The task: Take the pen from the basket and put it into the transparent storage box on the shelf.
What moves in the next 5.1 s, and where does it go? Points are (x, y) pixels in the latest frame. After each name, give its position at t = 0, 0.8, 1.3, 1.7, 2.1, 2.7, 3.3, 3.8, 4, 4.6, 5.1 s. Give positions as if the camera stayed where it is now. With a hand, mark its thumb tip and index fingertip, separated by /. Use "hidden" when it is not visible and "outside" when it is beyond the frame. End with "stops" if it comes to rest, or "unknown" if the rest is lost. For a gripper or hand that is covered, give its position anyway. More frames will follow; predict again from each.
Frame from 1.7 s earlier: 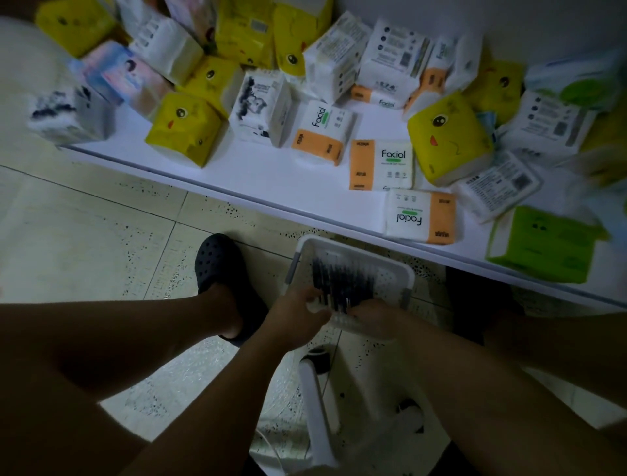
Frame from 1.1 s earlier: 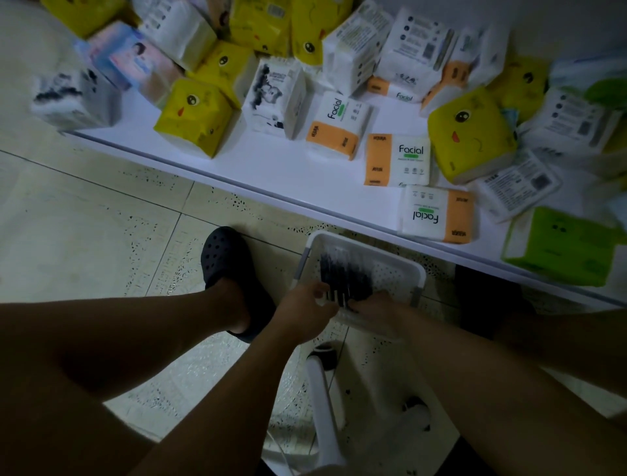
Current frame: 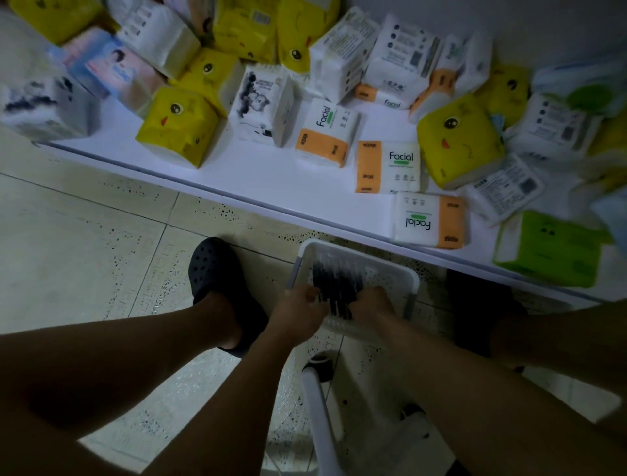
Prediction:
black pen with clear cap: hidden (399, 318) (402, 304) (408, 297) (433, 298) (539, 212) hidden hidden hidden hidden hidden
black pen with clear cap: hidden hidden hidden hidden (389, 277) (468, 279) hidden hidden hidden hidden hidden
left hand: (328, 300)/(322, 289) (360, 314)/(348, 308) (366, 307)/(356, 305) (365, 305)/(364, 309) (377, 307)/(380, 250) (497, 233)/(512, 224) unknown
right hand: (353, 303)/(355, 311) (402, 332)/(394, 330) (403, 322)/(396, 314) (407, 308)/(396, 305) (415, 321)/(414, 311) (534, 220)/(511, 200) unknown

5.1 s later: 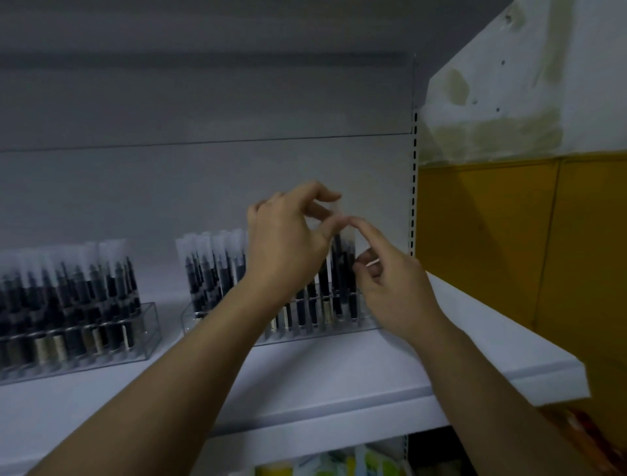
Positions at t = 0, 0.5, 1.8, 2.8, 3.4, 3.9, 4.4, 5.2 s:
black pen with clear cap: (338, 250) (330, 239) hidden hidden hidden hidden hidden hidden
left hand: (352, 211)/(343, 195) (343, 203)/(334, 188) (312, 298)/(309, 232) outside outside outside outside outside
right hand: (355, 262)/(345, 213) (359, 269)/(351, 211) (321, 312)/(349, 232) outside outside outside outside outside

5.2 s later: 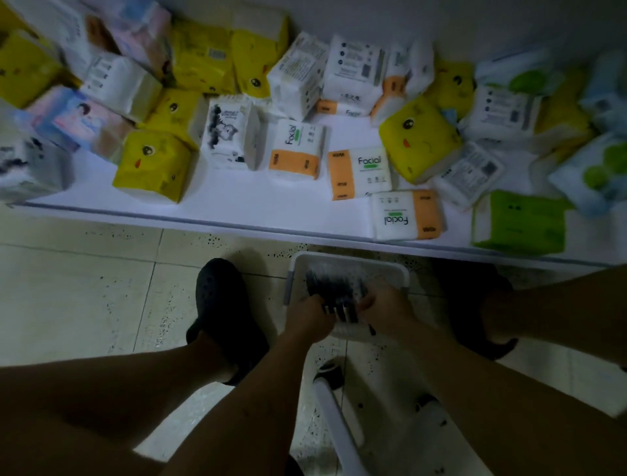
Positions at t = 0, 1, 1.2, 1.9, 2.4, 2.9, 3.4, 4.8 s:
black pen with clear cap: (366, 306) (383, 324) (384, 322) (383, 320) (410, 269) (577, 168) hidden hidden
black pen with clear cap: hidden hidden hidden (340, 296) (366, 252) (518, 170) hidden hidden
left hand: (334, 312)/(333, 310) (357, 301)/(349, 299) (353, 300)/(350, 301) (364, 320)/(367, 304) (381, 270)/(378, 268) (567, 165)/(569, 116) unknown
right hand: (361, 307)/(360, 315) (391, 320)/(380, 316) (393, 319)/(382, 314) (382, 324)/(391, 314) (416, 274)/(399, 284) outside/(578, 190) unknown

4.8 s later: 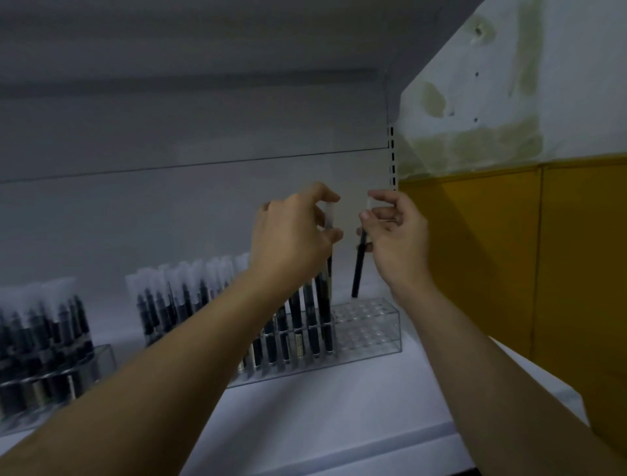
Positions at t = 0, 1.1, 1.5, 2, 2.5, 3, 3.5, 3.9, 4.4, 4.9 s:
black pen with clear cap: (362, 250) (348, 288) (348, 288) (345, 289) (345, 289) hidden hidden hidden hidden hidden
black pen with clear cap: (329, 250) (333, 282) (334, 290) (334, 288) hidden hidden hidden hidden hidden hidden
left hand: (346, 228)/(340, 196) (339, 238)/(327, 215) (335, 243)/(329, 229) (327, 248)/(318, 206) (169, 434)/(176, 347) outside outside outside outside outside
right hand: (364, 212)/(370, 192) (340, 255)/(340, 237) (341, 255)/(340, 237) (351, 269)/(365, 227) (219, 424)/(229, 336) outside outside outside outside outside

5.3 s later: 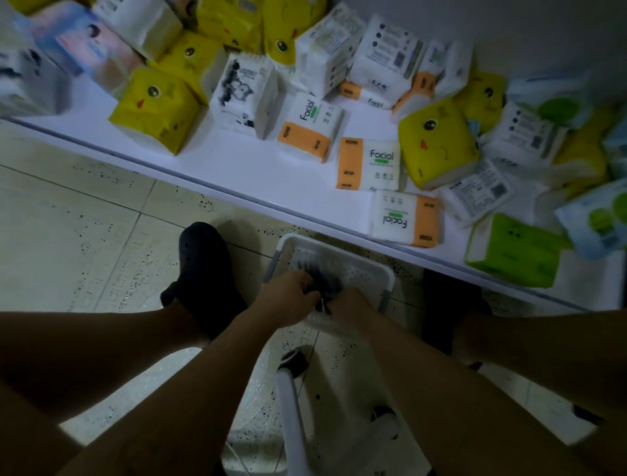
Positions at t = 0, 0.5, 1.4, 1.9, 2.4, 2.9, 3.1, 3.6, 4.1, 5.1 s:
black pen with clear cap: hidden (365, 295) (354, 295) (376, 255) (558, 191) hidden hidden hidden hidden hidden
black pen with clear cap: hidden hidden (311, 283) (331, 254) (536, 184) hidden hidden hidden hidden hidden
left hand: (317, 291)/(314, 287) (329, 299)/(329, 306) (323, 304)/(328, 306) (332, 256)/(341, 258) (573, 156)/(601, 158) unknown
right hand: (331, 304)/(332, 308) (368, 307)/(355, 300) (351, 300)/(349, 300) (379, 269)/(368, 268) (606, 190)/(545, 197) unknown

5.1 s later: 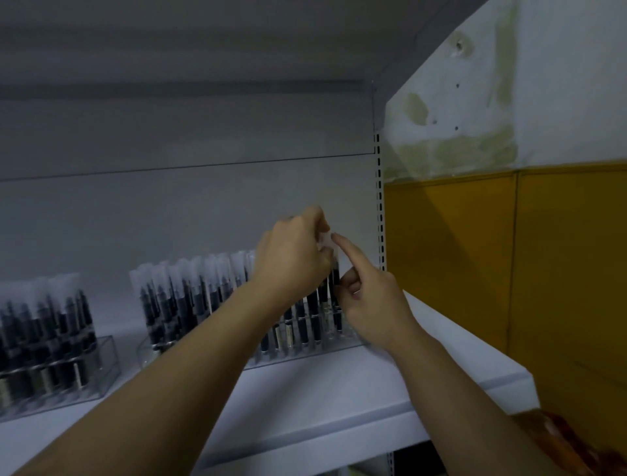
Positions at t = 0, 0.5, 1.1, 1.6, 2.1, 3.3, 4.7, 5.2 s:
left hand: (332, 241)/(327, 227) (326, 243)/(318, 229) (314, 268)/(309, 220) (218, 384)/(214, 316) outside outside outside outside
right hand: (334, 284)/(332, 228) (335, 286)/(334, 227) (330, 291)/(356, 228) (244, 372)/(254, 293) outside outside outside outside

